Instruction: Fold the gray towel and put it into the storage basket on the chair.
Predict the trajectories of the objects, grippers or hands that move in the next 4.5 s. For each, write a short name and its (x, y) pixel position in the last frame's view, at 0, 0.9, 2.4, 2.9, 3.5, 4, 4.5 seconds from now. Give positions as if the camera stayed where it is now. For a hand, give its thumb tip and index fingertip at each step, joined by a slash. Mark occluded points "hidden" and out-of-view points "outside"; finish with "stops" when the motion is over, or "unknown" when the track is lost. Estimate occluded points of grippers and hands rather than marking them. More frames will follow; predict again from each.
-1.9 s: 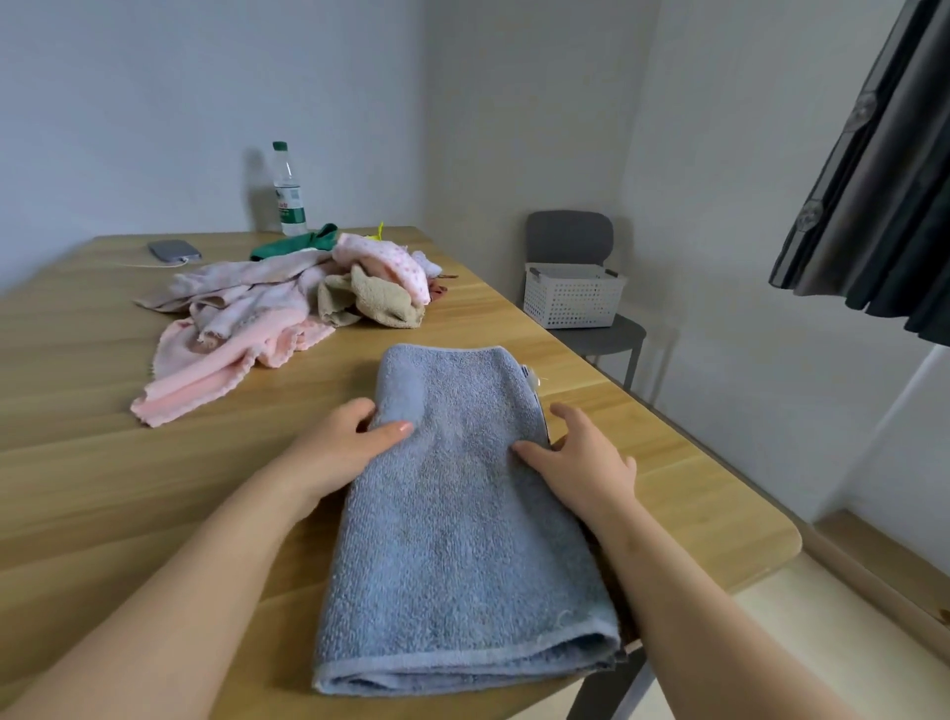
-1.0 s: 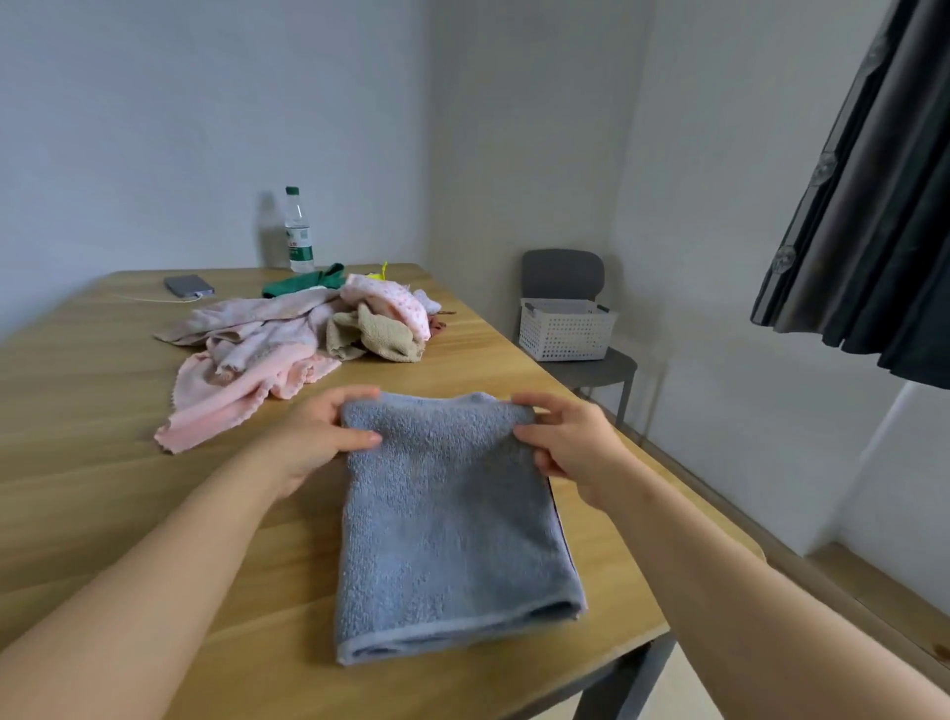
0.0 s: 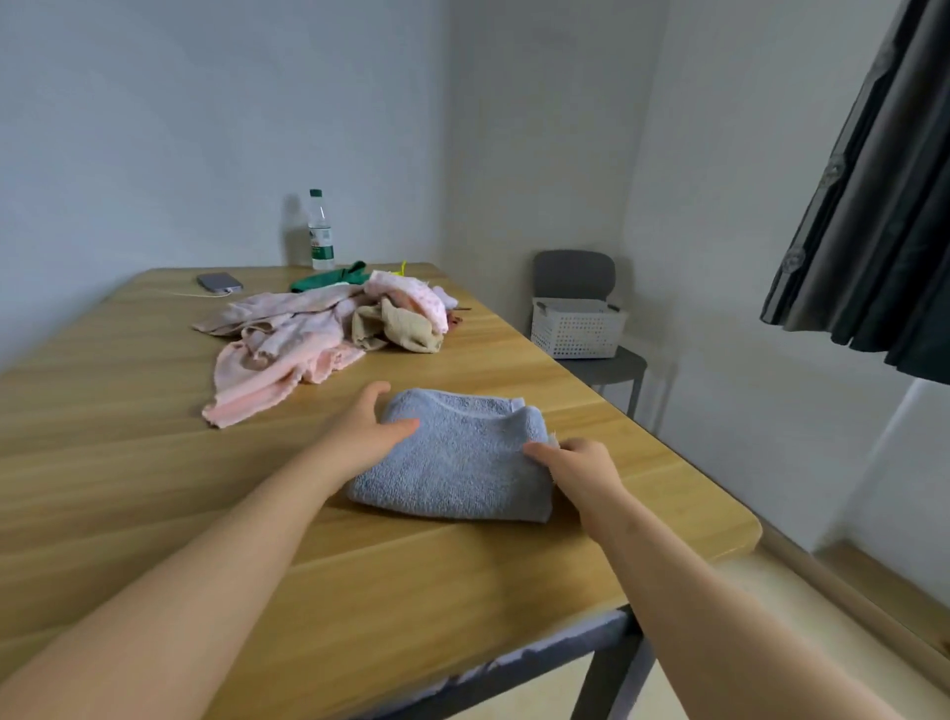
gray towel: (457, 457) (458, 431) (486, 430) (500, 434) (629, 407) (755, 340) (667, 298)
left hand: (418, 417)/(399, 385) (418, 412)/(414, 387) (477, 396)/(476, 377) (478, 391)/(428, 404) (601, 354)/(587, 362) (731, 302)/(717, 310) (651, 269)/(650, 273)
right hand: (522, 442)/(534, 459) (510, 410)/(527, 389) (510, 393)/(515, 377) (531, 390)/(562, 404) (674, 375)/(675, 389) (799, 315)/(792, 319) (695, 282)/(692, 280)

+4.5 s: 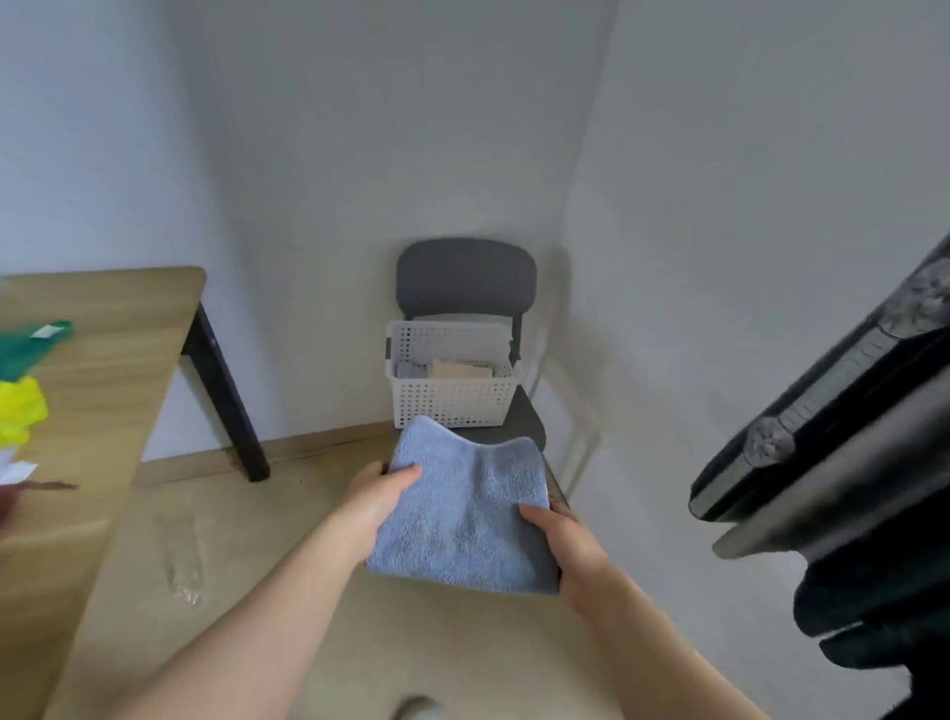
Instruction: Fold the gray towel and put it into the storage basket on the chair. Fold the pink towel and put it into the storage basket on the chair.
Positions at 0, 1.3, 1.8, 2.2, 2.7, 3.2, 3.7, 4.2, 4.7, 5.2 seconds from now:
gray towel: (465, 512) (441, 369) (440, 369) (440, 369) (440, 369) (440, 369) hidden hidden hidden hidden
left hand: (426, 463)/(421, 473) (419, 355)/(412, 361) (438, 321)/(445, 318) (450, 347)/(455, 348) (342, 540)/(348, 537) outside unknown
right hand: (515, 504)/(514, 495) (473, 349)/(473, 345) (477, 326)/(475, 324) (493, 356)/(490, 355) (406, 552)/(399, 557) outside outside outside outside outside

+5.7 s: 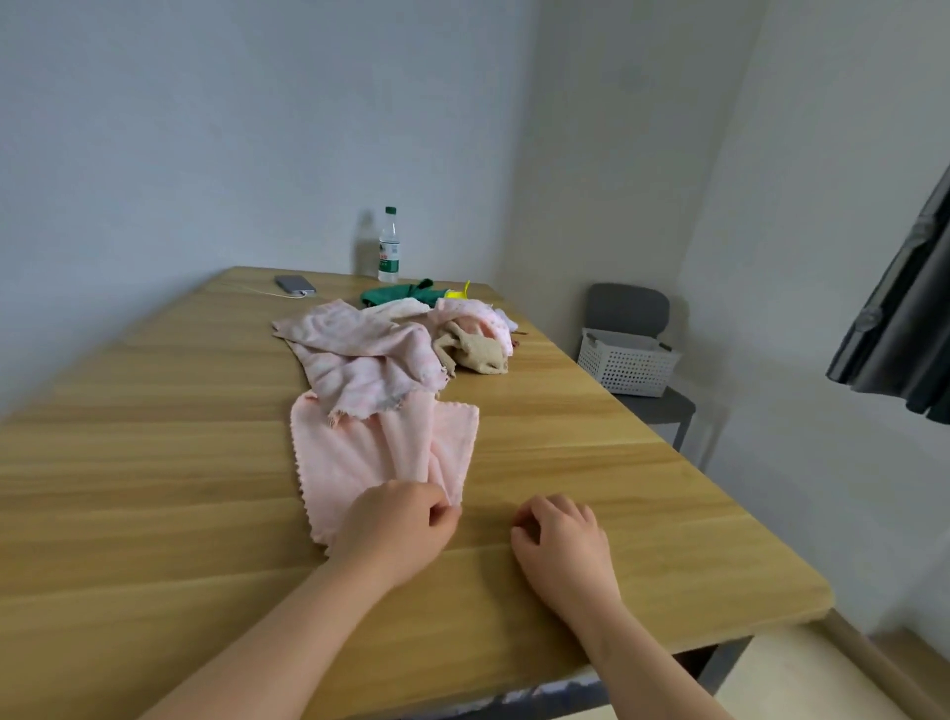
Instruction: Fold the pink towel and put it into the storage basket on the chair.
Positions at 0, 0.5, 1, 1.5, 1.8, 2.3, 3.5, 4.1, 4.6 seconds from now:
pink towel: (382, 457) (391, 464) (420, 477) (473, 501) (502, 505) (519, 512) (494, 561) (505, 522) (515, 523)
left hand: (460, 493)/(428, 527) (422, 474)/(423, 442) (414, 461)/(421, 456) (458, 474)/(449, 453) (470, 483)/(483, 471) (483, 493)/(463, 460) (456, 449)/(472, 425) (469, 445)/(454, 399) (488, 465)/(480, 436)
right hand: (515, 511)/(511, 504) (458, 460)/(454, 431) (495, 467)/(509, 500) (556, 446)/(544, 427) (547, 464)/(530, 452) (522, 473)/(520, 448) (558, 456)/(557, 422) (608, 403)/(623, 389) (539, 450)/(545, 430)

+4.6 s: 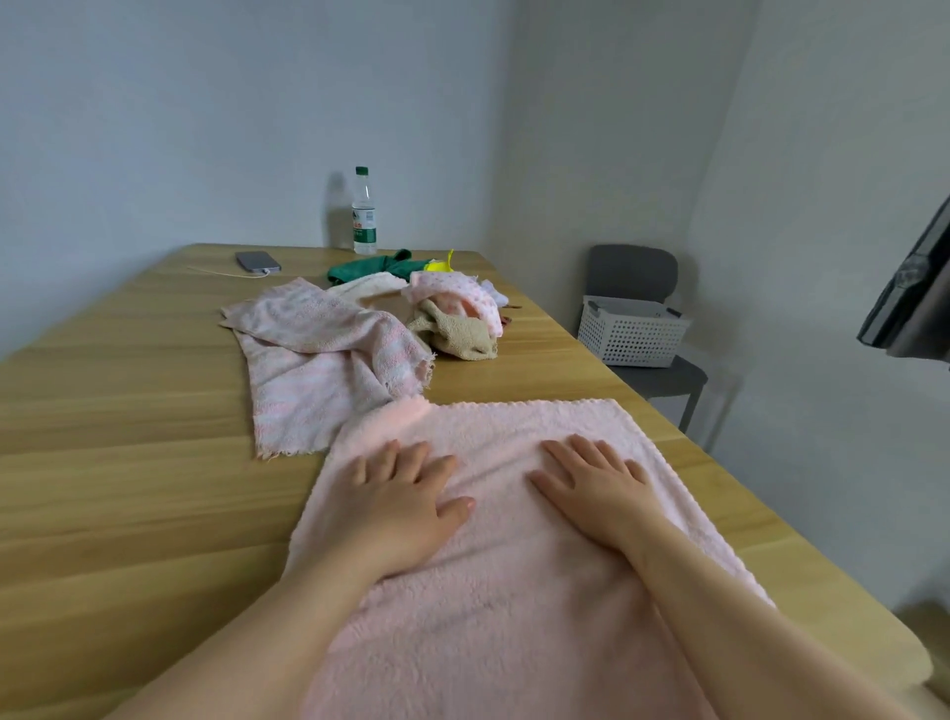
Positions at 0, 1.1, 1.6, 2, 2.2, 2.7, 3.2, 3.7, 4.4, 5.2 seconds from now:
pink towel: (505, 557) (497, 556) (513, 571) (543, 602) (543, 602) (529, 603) (520, 574) (523, 520) (498, 471) (495, 454)
left hand: (468, 489)/(459, 447) (394, 447)/(372, 423) (455, 486)/(453, 448) outside/(484, 623) outside/(482, 683) outside/(449, 688) (373, 688)/(391, 697) (388, 484)/(397, 483) (391, 389)/(389, 390) (360, 375)/(359, 364)
right hand: (532, 464)/(540, 434) (547, 468)/(553, 441) (585, 497)/(574, 468) (653, 711)/(600, 598) outside/(617, 628) (737, 711)/(657, 660) (715, 635)/(689, 639) (768, 555)/(732, 555) (659, 374)/(659, 403) (650, 363)/(638, 382)

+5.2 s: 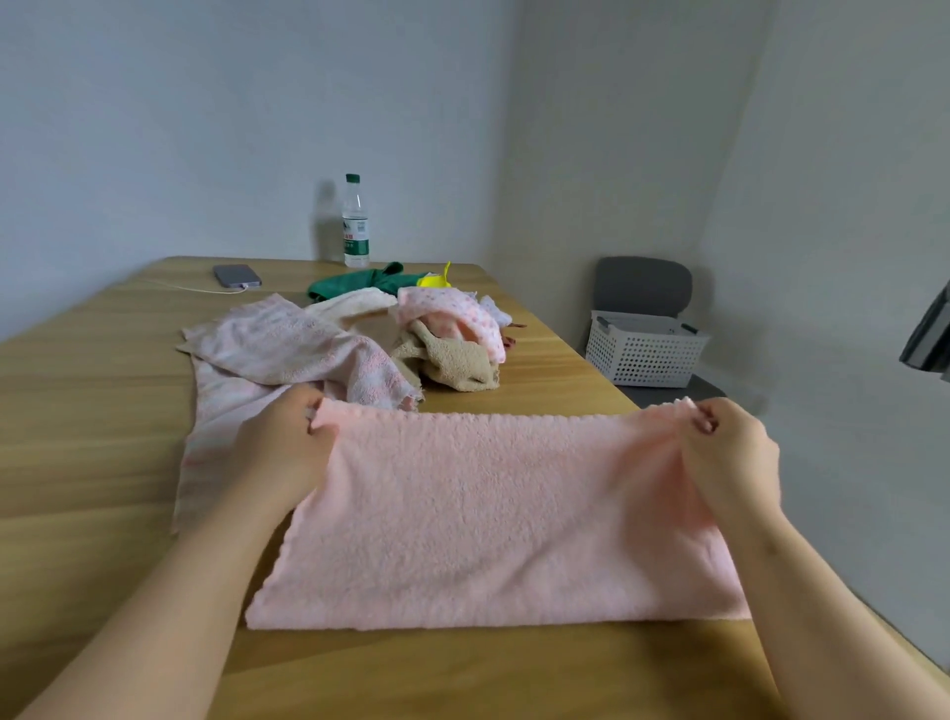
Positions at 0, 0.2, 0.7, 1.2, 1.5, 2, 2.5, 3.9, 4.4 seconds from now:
pink towel: (497, 520) (495, 523) (511, 528) (538, 569) (528, 568) (525, 570) (412, 596) (450, 591) (567, 595)
left hand: (326, 419)/(326, 404) (330, 429)/(320, 404) (495, 522)/(486, 469) (474, 564)/(476, 501) (441, 616)/(418, 534) (396, 584)/(399, 565) (281, 500)/(314, 499) (433, 637)/(424, 544) (538, 658)/(501, 540)
right hand: (694, 404)/(679, 427) (672, 428)/(657, 426) (527, 504)/(532, 466) (761, 573)/(736, 547) (779, 597)/(797, 586) (762, 559)/(764, 561) (371, 536)/(382, 550) (581, 596)/(595, 623) (677, 585)/(715, 599)

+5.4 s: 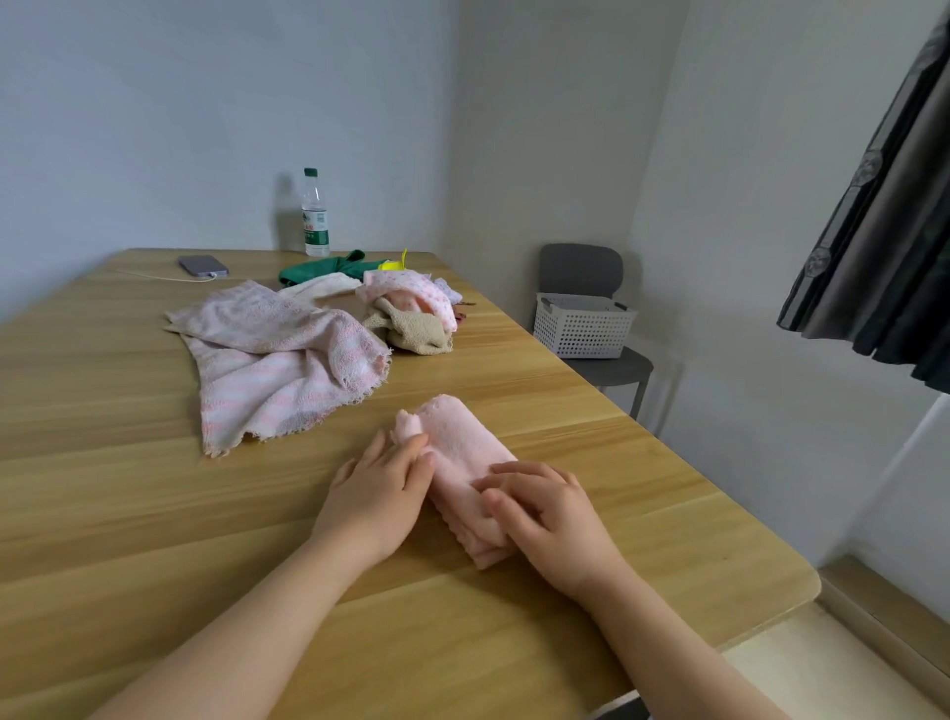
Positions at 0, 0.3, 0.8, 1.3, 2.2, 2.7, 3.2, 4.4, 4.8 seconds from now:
pink towel: (463, 472) (462, 471) (475, 481) (556, 397) (907, 333) (777, 301) (667, 270) (604, 315) (601, 319)
left hand: (426, 446)/(432, 419) (438, 447)/(398, 422) (439, 444)/(426, 447) (540, 372)/(540, 350) (891, 334)/(863, 316) (772, 304)/(757, 296) (668, 267)/(657, 263) (604, 329)/(599, 326) (602, 327)/(598, 326)
right hand: (486, 504)/(478, 510) (463, 536)/(481, 521) (463, 446)/(491, 472) (548, 375)/(544, 390) (916, 325)/(898, 311) (792, 297)/(775, 294) (676, 272)/(666, 267) (612, 303)/(608, 306) (605, 312)/(601, 317)

